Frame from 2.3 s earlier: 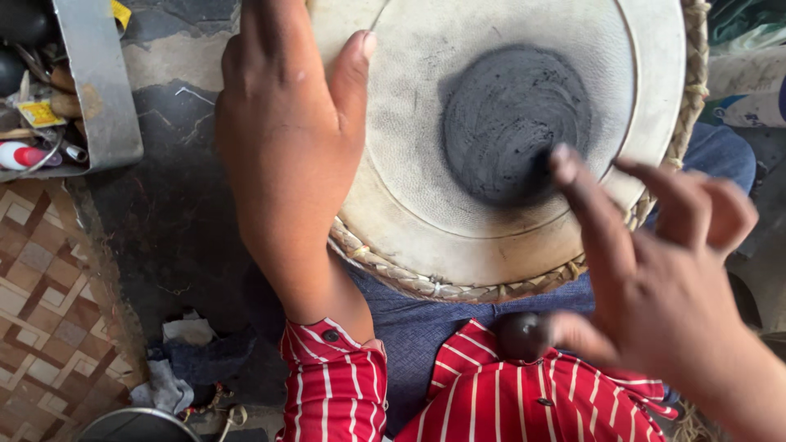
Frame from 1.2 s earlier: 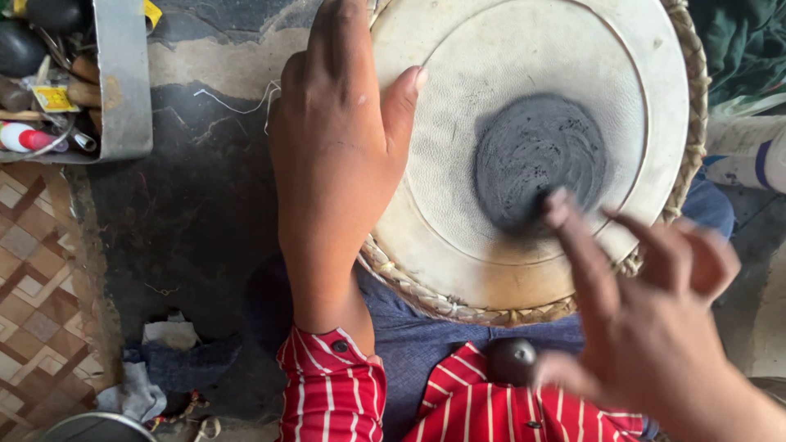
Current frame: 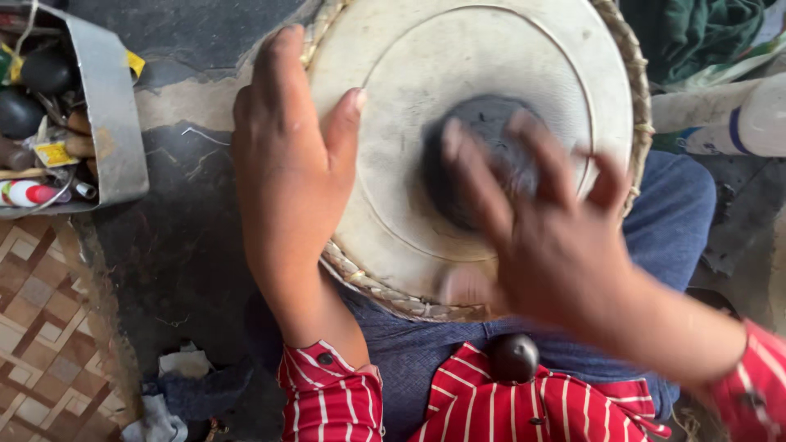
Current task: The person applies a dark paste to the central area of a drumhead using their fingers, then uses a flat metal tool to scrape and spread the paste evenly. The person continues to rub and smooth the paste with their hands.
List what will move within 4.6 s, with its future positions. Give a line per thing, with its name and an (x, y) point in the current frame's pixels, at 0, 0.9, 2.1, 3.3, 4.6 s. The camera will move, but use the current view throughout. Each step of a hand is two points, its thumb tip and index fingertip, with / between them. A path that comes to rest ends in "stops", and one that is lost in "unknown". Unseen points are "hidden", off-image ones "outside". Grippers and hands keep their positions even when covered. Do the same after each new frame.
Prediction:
tabla drum with cream head and black centre: (473, 145) (450, 140) (351, 97) (418, 143) (418, 143)
left hand: (357, 93)/(294, 37) (342, 92)/(283, 34) (238, 66)/(213, 21) (605, 350)/(598, 296) (569, 285)/(581, 261)
right hand: (440, 280)/(470, 146) (432, 268)/(487, 140) (569, 301)/(607, 240) outside outside

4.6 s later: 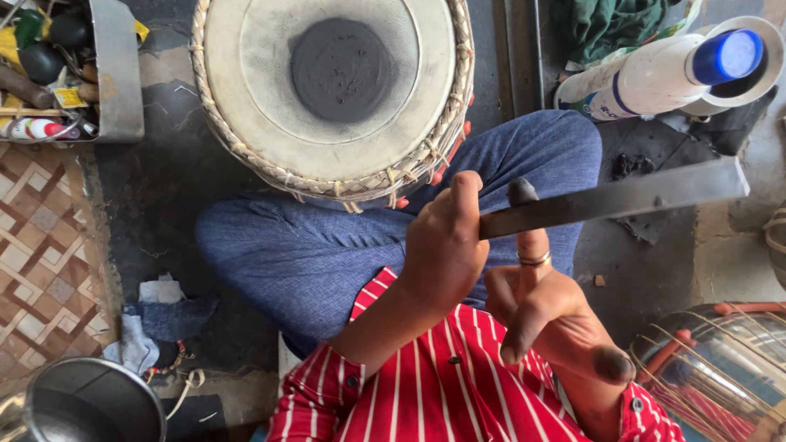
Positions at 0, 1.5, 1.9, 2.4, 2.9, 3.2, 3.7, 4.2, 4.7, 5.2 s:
flat flexible metal scraper strip: (614, 199) (574, 199) (576, 194) (499, 130) (563, 243) (557, 238) (513, 190) (524, 187) (502, 156) (521, 169)
left hand: (473, 215)/(474, 185) (458, 191)/(451, 140) (453, 188)/(448, 136) (407, 175)/(376, 124) (450, 220)/(449, 181) (449, 220)/(445, 177) (417, 207)/(409, 168) (467, 237)/(455, 207) (452, 238)/(445, 214) (484, 246)/(473, 235)
right hand: (645, 363)/(515, 356) (648, 268)/(509, 289) (540, 350)/(467, 276) (587, 329)/(505, 283) (560, 208)/(550, 176) (565, 209)/(551, 184) (559, 201)/(549, 215) (555, 194)/(531, 180) (535, 199)/(530, 179) (483, 239)/(467, 224)

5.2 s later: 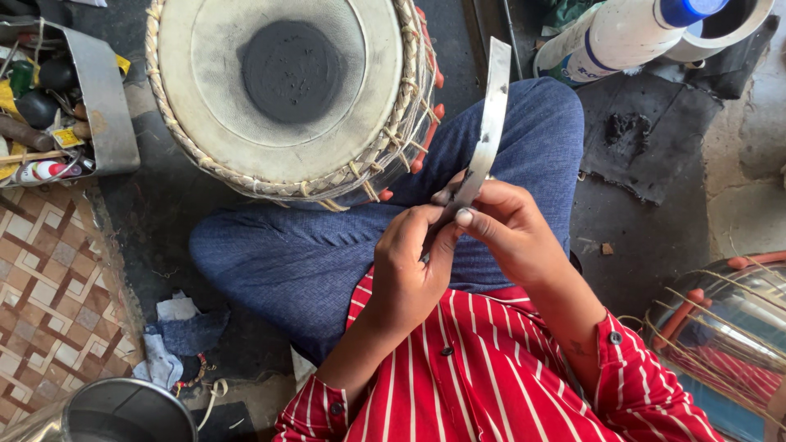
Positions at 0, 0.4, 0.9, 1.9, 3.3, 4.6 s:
flat flexible metal scraper strip: (488, 141) (494, 124) (529, 144) (446, 191) (404, 171) (407, 83)
left hand: (460, 224)/(447, 214) (471, 219)/(458, 216) (490, 232)/(474, 236) (416, 250)/(404, 249) (383, 242)/(368, 241) (348, 158)/(334, 111)
right hand: (461, 218)/(445, 205) (473, 203)/(465, 198) (531, 165)/(515, 169) (634, 125)/(643, 117) (608, 127)/(608, 152) (481, 84)/(470, 62)

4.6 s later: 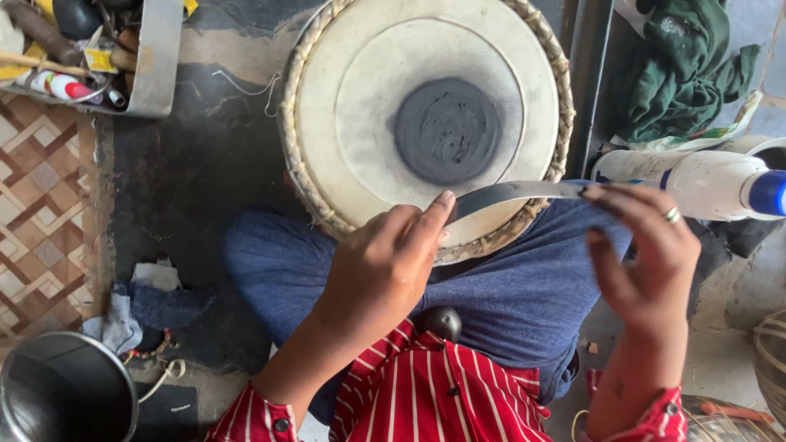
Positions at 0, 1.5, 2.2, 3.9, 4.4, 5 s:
flat flexible metal scraper strip: (522, 189) (532, 97) (506, 74) (533, 25) (544, 32) (525, 115)
left hand: (439, 238)/(450, 196) (426, 94)/(426, 85) (403, 83)/(404, 80) unknown
right hand: (584, 212)/(583, 189) (609, 191)/(614, 158) (580, 174)/(572, 136) (602, 131)/(604, 125) (615, 136)/(621, 138) (587, 190)/(602, 181)

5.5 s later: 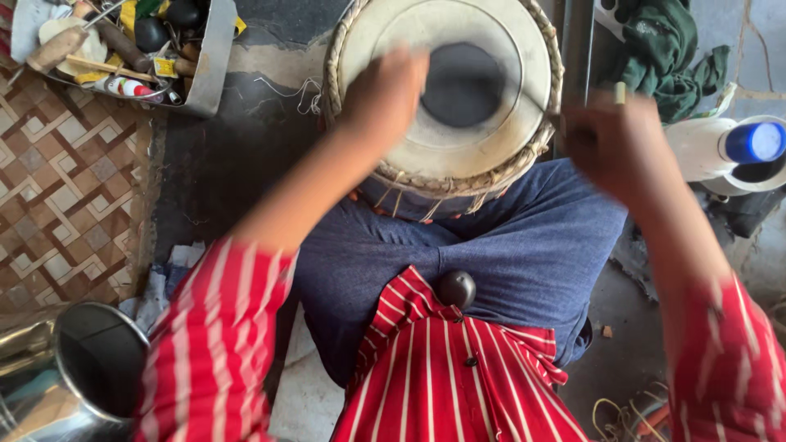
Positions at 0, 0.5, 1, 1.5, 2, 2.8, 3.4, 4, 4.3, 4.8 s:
flat flexible metal scraper strip: (504, 86) (500, 93) (505, 83) (501, 90) (491, 93) (495, 29) (503, 26) (563, 77) (544, 67) (538, 84)
left hand: (414, 75)/(413, 80) (411, 100)/(413, 90) (425, 88)/(419, 92) (416, 91)/(416, 84) (402, 110)/(399, 115) (412, 54)/(407, 58) (432, 40)/(427, 44) (442, 167)/(436, 162) (469, 185)/(463, 185) (484, 193)/(474, 188)
right hand: (575, 135)/(575, 136) (571, 137)/(568, 139) (575, 138)/(576, 137) (569, 131)/(573, 133) (563, 117)/(548, 116) (582, 87)/(566, 73) (577, 98)/(572, 88) (629, 175)/(667, 137) (535, 202)/(536, 175) (497, 225)/(498, 221)

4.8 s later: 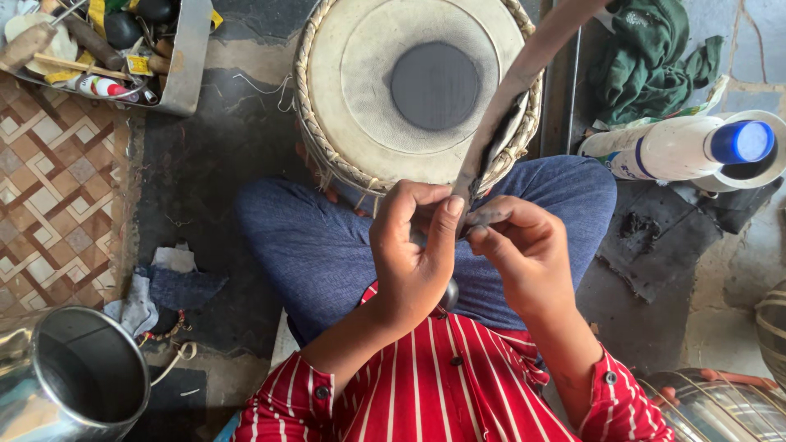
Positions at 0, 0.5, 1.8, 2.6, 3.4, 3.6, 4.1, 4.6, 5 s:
flat flexible metal scraper strip: (513, 86) (523, 99) (622, 149) (639, 163) (643, 168) (638, 159) (503, 151) (492, 161) (475, 167)
left hand: (458, 201)/(449, 196) (462, 210)/(455, 205) (501, 245)/(489, 243) (499, 268)/(485, 267) (504, 273)/(491, 272) (499, 271)/(489, 271) (442, 255)/(434, 258) (438, 255)/(430, 258) (433, 254)/(424, 256)
right hand: (475, 232)/(476, 227) (472, 229)/(473, 229) (527, 222)/(531, 226) (558, 212)/(561, 214) (595, 196)/(593, 199) (599, 195)/(599, 193) (652, 207)/(644, 199) (667, 212)/(653, 226) (650, 223)/(652, 221)

